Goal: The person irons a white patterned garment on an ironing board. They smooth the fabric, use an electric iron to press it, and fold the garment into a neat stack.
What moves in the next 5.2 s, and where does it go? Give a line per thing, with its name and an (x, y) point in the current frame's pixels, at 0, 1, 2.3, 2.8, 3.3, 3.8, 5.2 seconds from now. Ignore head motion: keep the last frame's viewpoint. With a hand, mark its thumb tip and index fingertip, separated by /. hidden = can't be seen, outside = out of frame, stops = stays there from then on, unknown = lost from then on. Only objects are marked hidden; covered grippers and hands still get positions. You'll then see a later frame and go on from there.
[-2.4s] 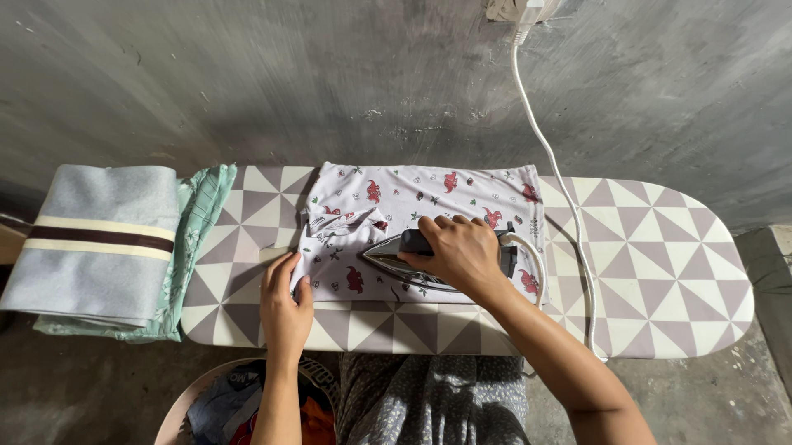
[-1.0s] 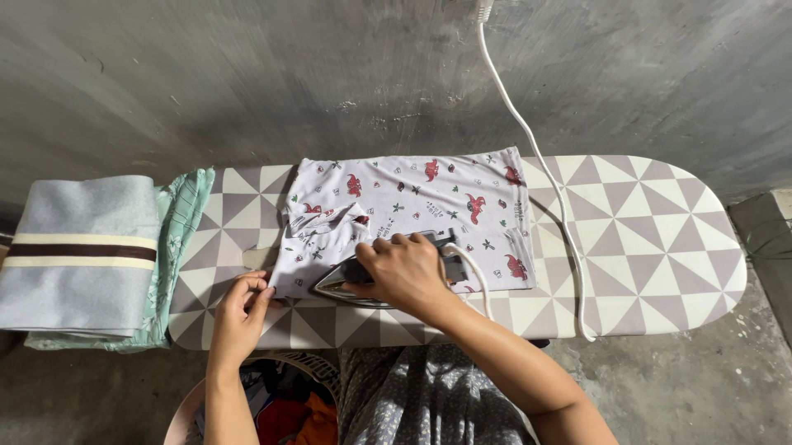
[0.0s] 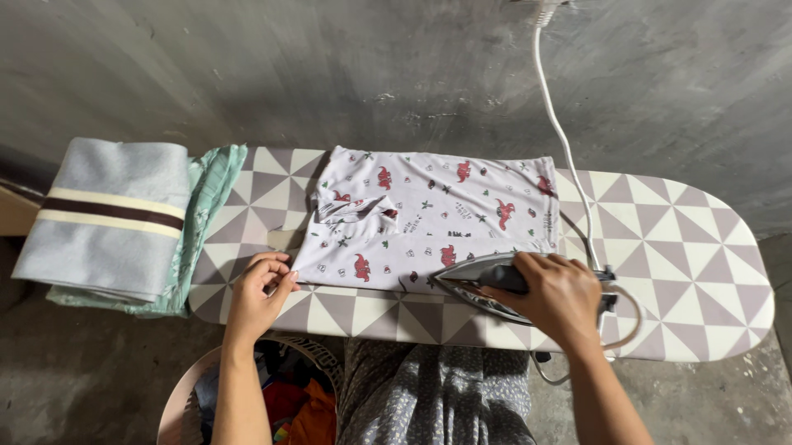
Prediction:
black and silver electric iron: (520, 287) (367, 276) (366, 247) (381, 228) (379, 225) (359, 220) (498, 256)
left hand: (293, 274)/(287, 276) (269, 274)/(267, 270) (286, 288)/(278, 284) stops
right hand: (484, 295)/(519, 276) (326, 293)/(354, 262) (318, 254)/(355, 222) (341, 223)/(381, 202) (338, 232)/(367, 200) (320, 223)/(346, 196) (459, 250)/(496, 232)

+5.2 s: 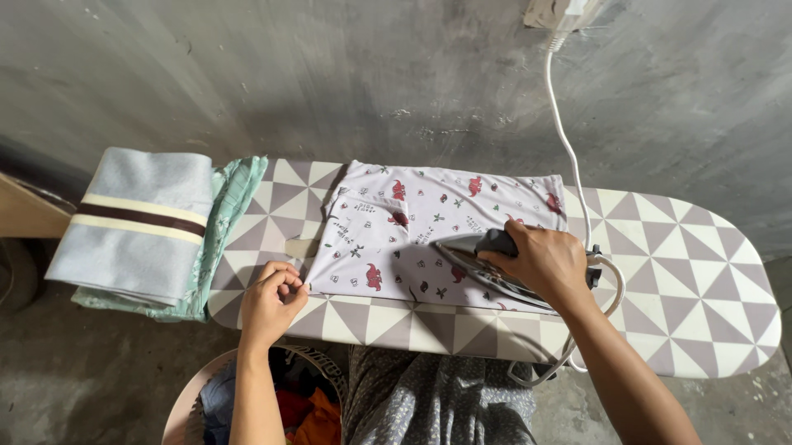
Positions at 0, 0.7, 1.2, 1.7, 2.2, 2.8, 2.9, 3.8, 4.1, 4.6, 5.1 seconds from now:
black and silver electric iron: (515, 266) (520, 292) (576, 287) (581, 291) (499, 220) (406, 195) (421, 206) (702, 241) (730, 249) (728, 256) (728, 256)
white dinosaur-print shirt: (439, 237) (439, 237) (439, 237) (447, 234) (447, 236) (447, 236) (447, 236) (439, 232) (434, 234) (420, 260) (432, 249)
left hand: (306, 288)/(297, 288) (307, 286)/(299, 286) (353, 205)/(346, 183) (347, 261)/(347, 253) (343, 276)/(341, 244) (343, 279)/(336, 250) (342, 280)/(338, 249) (351, 281)/(369, 268) (346, 294)/(362, 285) (328, 278)/(320, 259) (353, 154)/(331, 127)
right hand: (476, 259)/(512, 242) (488, 292)/(524, 281) (560, 278)/(602, 277) (570, 281)/(611, 282) (469, 226)/(499, 200) (373, 189)/(402, 168) (389, 204)/(416, 180) (781, 251)/(742, 253) outside/(737, 281) (784, 307)/outside (521, 187)/(521, 174)

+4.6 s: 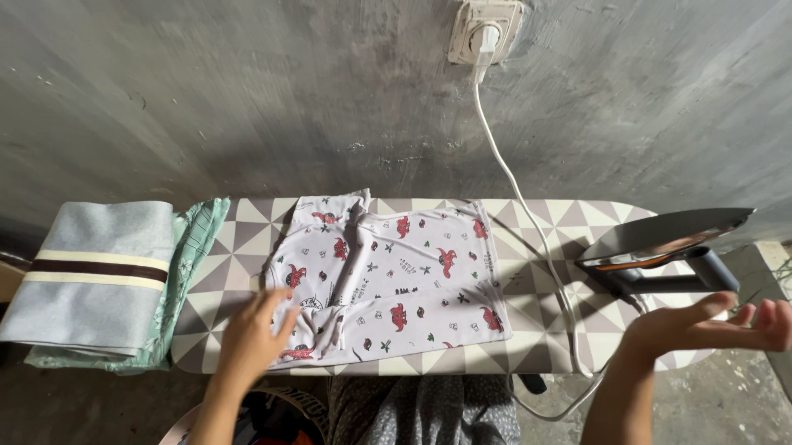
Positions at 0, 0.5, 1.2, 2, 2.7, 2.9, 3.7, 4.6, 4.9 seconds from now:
black and silver electric iron: (663, 251) (663, 251) (663, 251) (663, 251) (625, 232) (508, 229) (451, 249) (390, 246) (479, 253)
white dinosaur-print shirt: (389, 282) (404, 270) (389, 297) (386, 300) (379, 297) stops
left hand: (298, 309)/(290, 291) (317, 186)/(294, 162) (286, 267)/(270, 247) (358, 342)/(340, 280) (294, 273)/(276, 245) (286, 251)/(278, 246) (273, 255)/(261, 238) (266, 253)/(254, 239) (266, 254)/(253, 238)
right hand: (717, 289)/(753, 291) (478, 201)/(477, 189) (498, 297)/(494, 288) (494, 306)/(504, 264) (641, 234)/(658, 239) (498, 225)/(520, 214) (425, 254)/(447, 231) (362, 250)/(381, 221) (452, 257)/(475, 237)

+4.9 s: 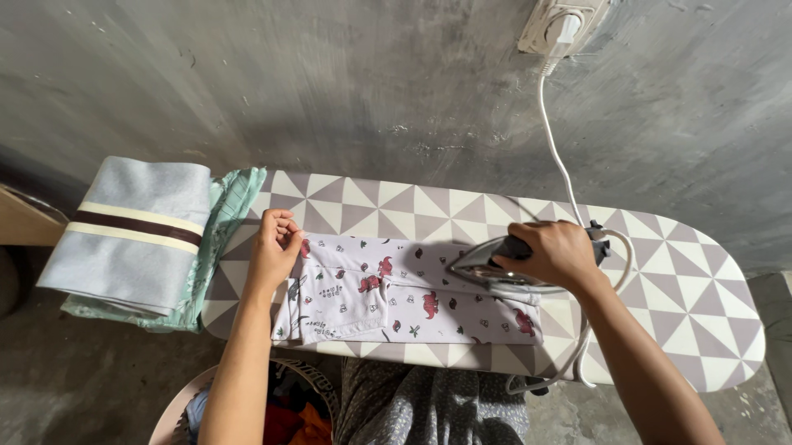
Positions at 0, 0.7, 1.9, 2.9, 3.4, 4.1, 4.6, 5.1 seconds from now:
black and silver electric iron: (526, 260) (448, 261) (372, 236) (454, 237) (366, 276) (361, 279) (446, 319) (724, 277)
left hand: (301, 232)/(291, 215) (302, 231)/(290, 214) (302, 263)/(268, 229) (296, 281)/(273, 239) (300, 254)/(312, 237) (299, 248)/(312, 240) (313, 251)/(316, 236) (511, 328)/(516, 291)
right hand: (492, 259)/(517, 241) (409, 259)/(430, 237) (334, 239)/(355, 212) (409, 223)/(434, 199) (328, 285)/(349, 251) (324, 292)/(346, 260) (422, 329)/(429, 300) (785, 295)/(770, 298)

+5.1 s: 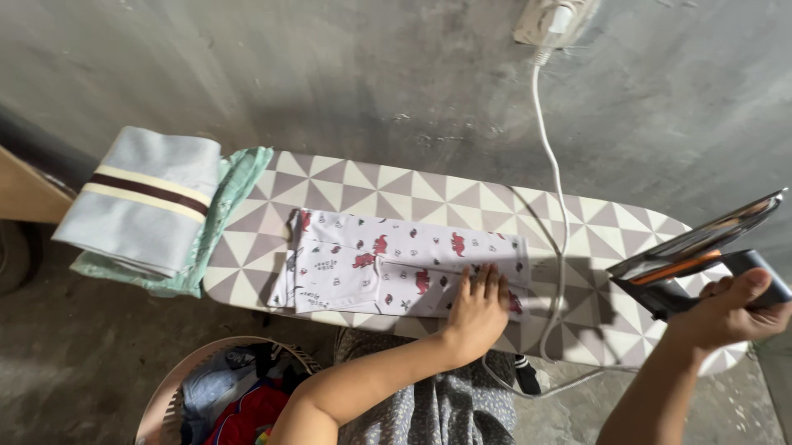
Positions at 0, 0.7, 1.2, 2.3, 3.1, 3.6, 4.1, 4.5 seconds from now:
black and silver electric iron: (695, 262) (687, 286) (659, 264) (335, 219) (408, 225) (327, 251) (389, 279) (321, 275)
white dinosaur-print shirt: (398, 267) (349, 263) (342, 261) stops
left hand: (492, 310)/(499, 275) (297, 270)/(308, 260) (295, 260)/(275, 235) (291, 280)/(263, 247) (253, 281)/(241, 257) (243, 287)/(244, 262) (242, 289)/(246, 263) (230, 289)/(245, 266)
right hand: (753, 281)/(740, 285) (745, 312)/(716, 326) (706, 280)/(699, 284) (290, 224)/(317, 194) (367, 219)/(395, 200) (280, 264)/(305, 229) (350, 286)/(379, 255) (276, 295)/(300, 259)

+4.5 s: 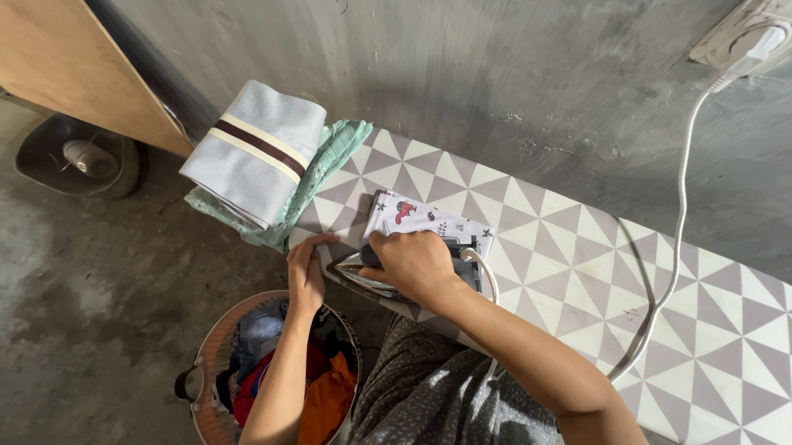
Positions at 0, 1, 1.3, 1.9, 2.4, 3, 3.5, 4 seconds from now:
black and silver electric iron: (408, 268) (607, 342) (632, 354) (698, 334) (597, 285) (528, 205) (593, 266) (574, 290)
white dinosaur-print shirt: (421, 250) (423, 256) (435, 242) (522, 244) (527, 256) stops
left hand: (313, 255)/(331, 237) (476, 245)/(482, 224) (468, 201)/(467, 188) (531, 297)/(539, 283) (508, 337)/(507, 299) (504, 342)/(520, 295) (476, 286)/(478, 253) (443, 240)/(442, 215)
right hand: (362, 276)/(391, 247) (590, 344)/(621, 318) (622, 348)/(659, 332) (708, 319)/(750, 330) (563, 266)/(599, 255) (492, 179)/(530, 169) (563, 236)/(603, 236) (538, 278)/(580, 272)

